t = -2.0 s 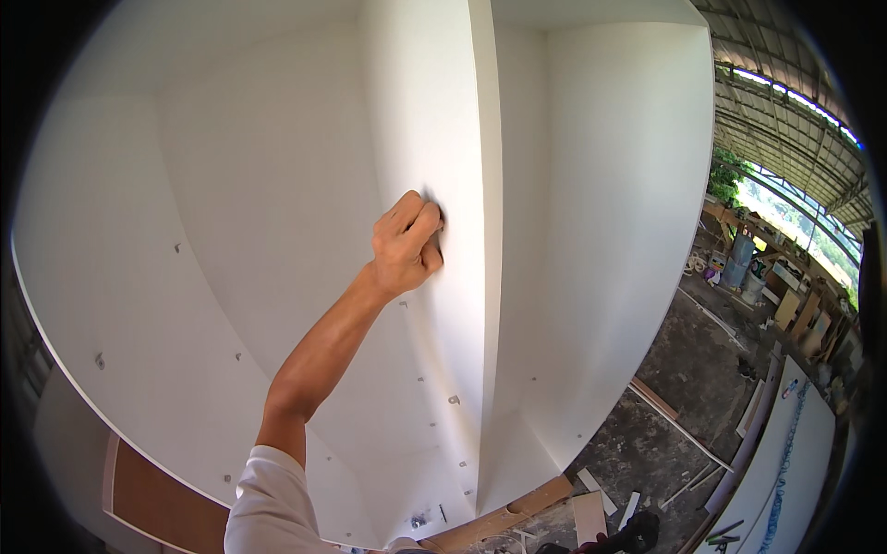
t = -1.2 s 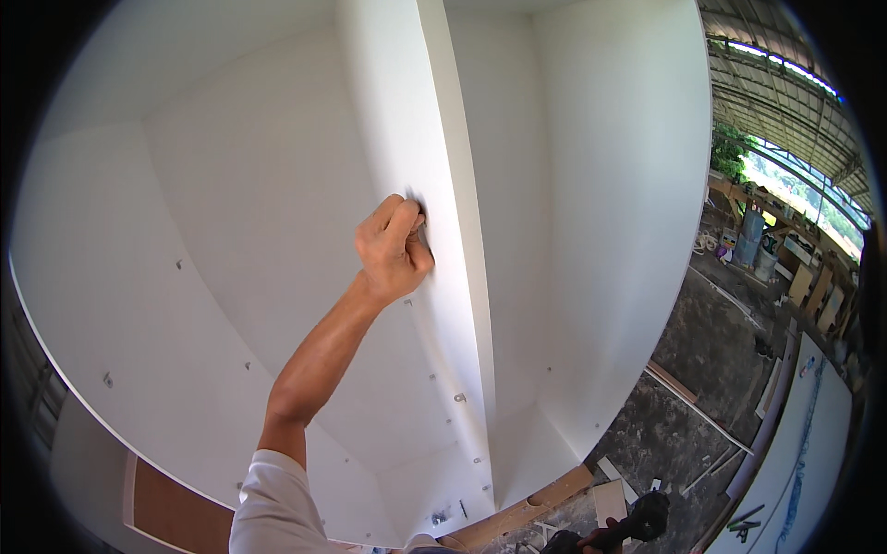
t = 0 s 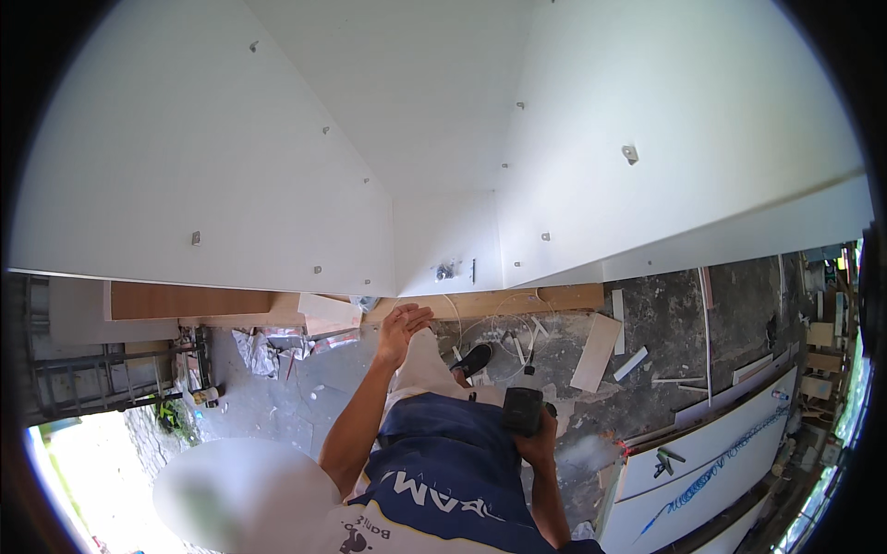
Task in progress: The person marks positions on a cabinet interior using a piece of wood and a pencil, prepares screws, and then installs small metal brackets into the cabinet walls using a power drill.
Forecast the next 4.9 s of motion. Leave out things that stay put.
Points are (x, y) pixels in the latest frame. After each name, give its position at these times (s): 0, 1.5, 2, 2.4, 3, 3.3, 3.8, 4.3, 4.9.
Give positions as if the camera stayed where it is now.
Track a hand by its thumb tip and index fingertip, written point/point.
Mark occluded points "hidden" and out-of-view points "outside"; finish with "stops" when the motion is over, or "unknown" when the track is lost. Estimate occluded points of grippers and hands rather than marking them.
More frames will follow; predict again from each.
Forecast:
black and grey cordless drill: (523, 410) (436, 389) (459, 395) (451, 386) (451, 383) (452, 386) (458, 376) (475, 368) (453, 356)
left hand: (403, 311)/(414, 306) (388, 339)/(389, 342) (368, 294)/(360, 289) (365, 289)/(357, 287) (359, 290)/(352, 290) (356, 291)/(349, 292) (368, 336)/(372, 342) (452, 290)/(461, 276) (421, 272)/(436, 261)
right hand: (514, 423)/(519, 408) (433, 391)/(441, 379) (455, 393)/(455, 393) (437, 393)/(447, 383) (442, 388)/(447, 381) (442, 392)/(449, 383) (454, 383)/(458, 372) (465, 374)/(460, 367) (433, 359)/(446, 338)

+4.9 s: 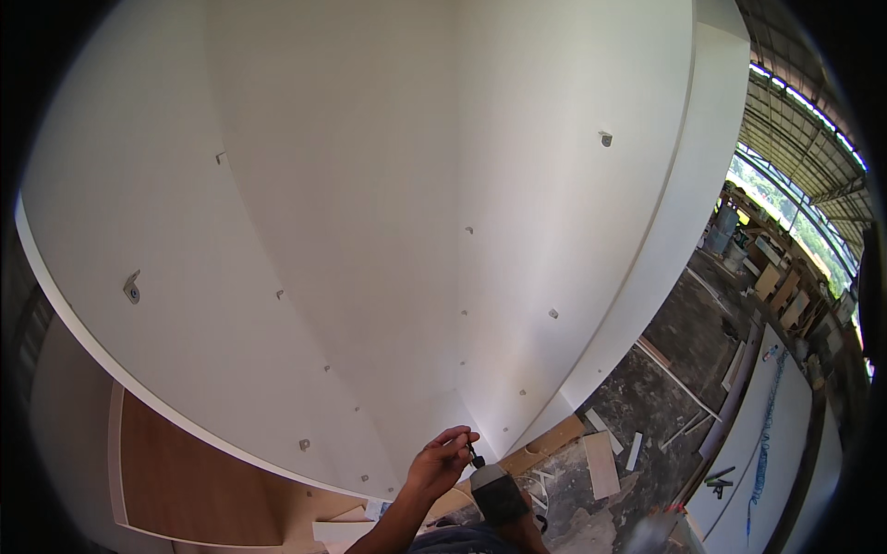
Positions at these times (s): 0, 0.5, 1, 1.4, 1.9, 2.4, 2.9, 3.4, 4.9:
black and grey cordless drill: (498, 494) (500, 464) (509, 388) (485, 345) (420, 296) (409, 248) (399, 215) (391, 206) (396, 209)
small silver screw: hidden hidden (469, 292) (461, 276) (448, 233) (460, 201) (454, 177) (448, 177) (463, 175)
left hand: (459, 437)/(465, 428) (461, 395)/(468, 385) (453, 298)/(465, 291) (445, 298)/(449, 290) (426, 273)/(438, 266) (406, 255)/(411, 251) (405, 225)/(414, 210) (414, 208)/(419, 203) (418, 217)/(421, 204)
right hand: (484, 504)/(486, 485) (480, 486)/(476, 468) (491, 420)/(485, 404) (477, 374)/(474, 349) (425, 309)/(440, 271) (407, 267)/(430, 253) (406, 245)/(422, 238) (438, 222)/(447, 205) (487, 135)/(484, 123)

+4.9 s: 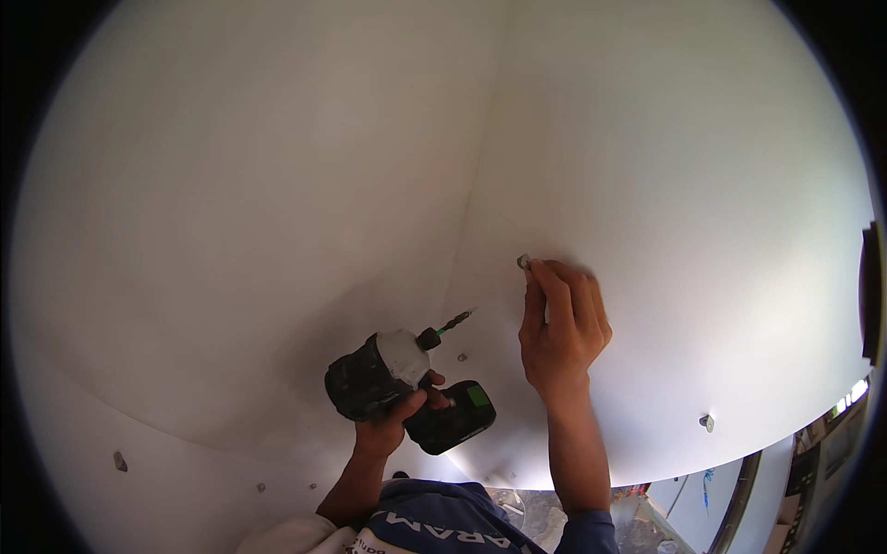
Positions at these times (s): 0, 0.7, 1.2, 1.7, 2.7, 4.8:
black and grey cordless drill: (381, 375) (405, 390) (421, 388) (423, 382) (427, 378) (417, 373)
small metal L-bracket: (524, 262) (489, 284) (485, 286) (482, 286) (476, 288) hidden
left hand: (421, 396)/(414, 359) (441, 407)/(427, 381) (452, 412)/(427, 379) (450, 407)/(425, 380) (413, 398)/(421, 360) (435, 410)/(406, 371)
right hand: (534, 281)/(537, 268) (514, 292)/(503, 286) (503, 291)/(500, 286) (497, 293)/(498, 287) (488, 295)/(491, 289) unknown

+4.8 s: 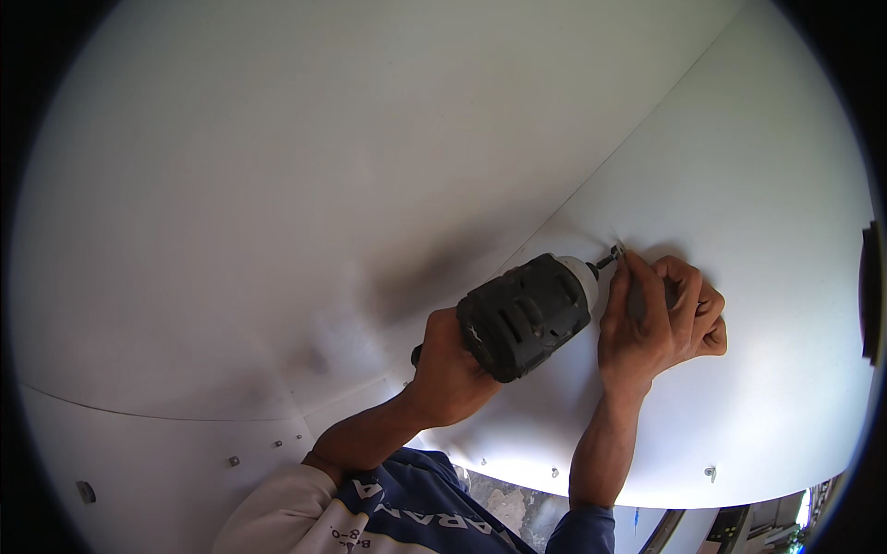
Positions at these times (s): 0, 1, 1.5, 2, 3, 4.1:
black and grey cordless drill: (527, 314) (535, 307) (541, 311) (547, 316) (546, 314) (554, 312)
small metal L-bracket: hidden (623, 254) (626, 256) (630, 259) (637, 264) (641, 263)
left hand: (524, 361)/(518, 307) (547, 356)/(542, 309) (542, 362)/(541, 313) (533, 357)/(542, 333) (547, 359)/(546, 308) (552, 349)/(553, 308)

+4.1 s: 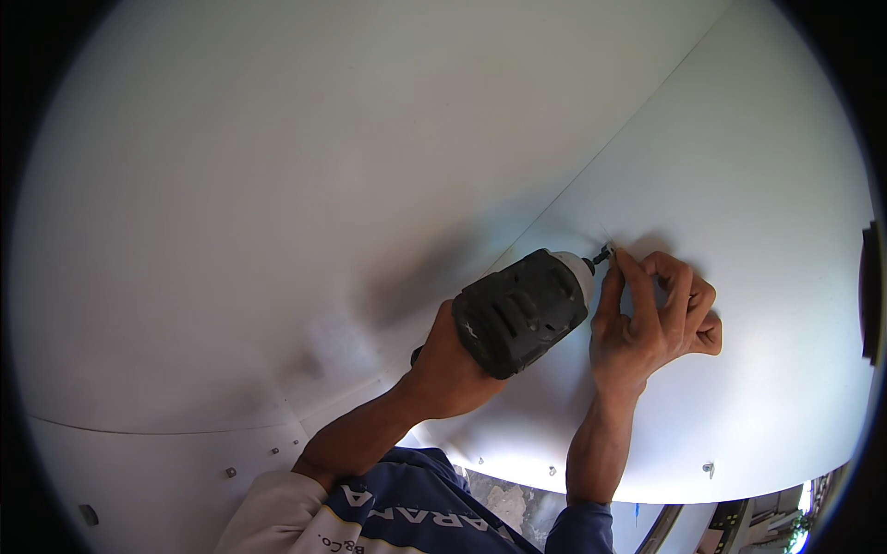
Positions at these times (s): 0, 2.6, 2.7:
black and grey cordless drill: (523, 310) (492, 458) (485, 442)
left hand: (523, 348)/(520, 306) (488, 295)/(488, 316) (530, 188)/(525, 220)
right hand: (617, 267)/(622, 257) (485, 483)/(483, 469) (480, 469)/(477, 452)

